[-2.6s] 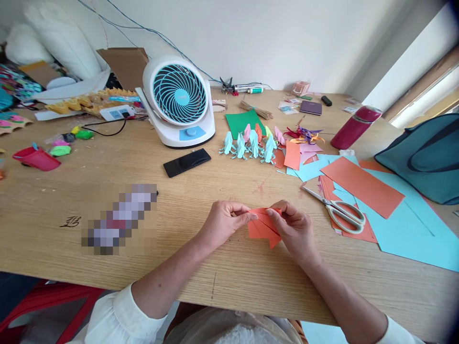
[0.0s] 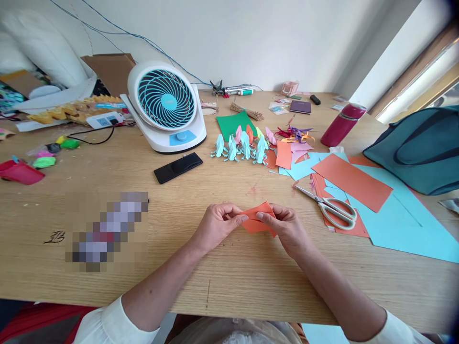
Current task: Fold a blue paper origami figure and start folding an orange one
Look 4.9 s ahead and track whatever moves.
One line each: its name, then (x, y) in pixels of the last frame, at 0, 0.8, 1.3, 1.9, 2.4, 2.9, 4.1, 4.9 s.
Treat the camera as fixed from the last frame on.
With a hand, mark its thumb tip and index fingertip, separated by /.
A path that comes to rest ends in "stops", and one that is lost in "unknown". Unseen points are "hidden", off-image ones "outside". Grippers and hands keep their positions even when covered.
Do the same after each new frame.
folded orange origami paper: (258, 219) (255, 211) (255, 212) (254, 211) (253, 212) (252, 244) (250, 254) (249, 251)
left hand: (249, 216)/(247, 223) (245, 209)/(240, 216) (247, 209)/(243, 214) (245, 209)/(240, 215) (242, 207)/(236, 215) (237, 240)/(235, 247) (243, 268)/(246, 267) (235, 256)/(233, 260)
right hand: (257, 213)/(256, 219) (263, 208)/(259, 211) (264, 208)/(267, 218) (264, 207)/(266, 217) (263, 206)/(260, 211) (272, 241)/(266, 236) (264, 276)/(257, 270) (256, 268)/(257, 276)

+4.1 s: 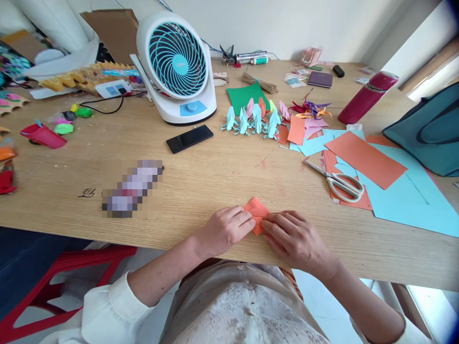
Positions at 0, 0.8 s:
left hand: (250, 225)/(253, 226) (243, 216)/(241, 220)
right hand: (268, 233)/(262, 228) (261, 226)/(262, 233)

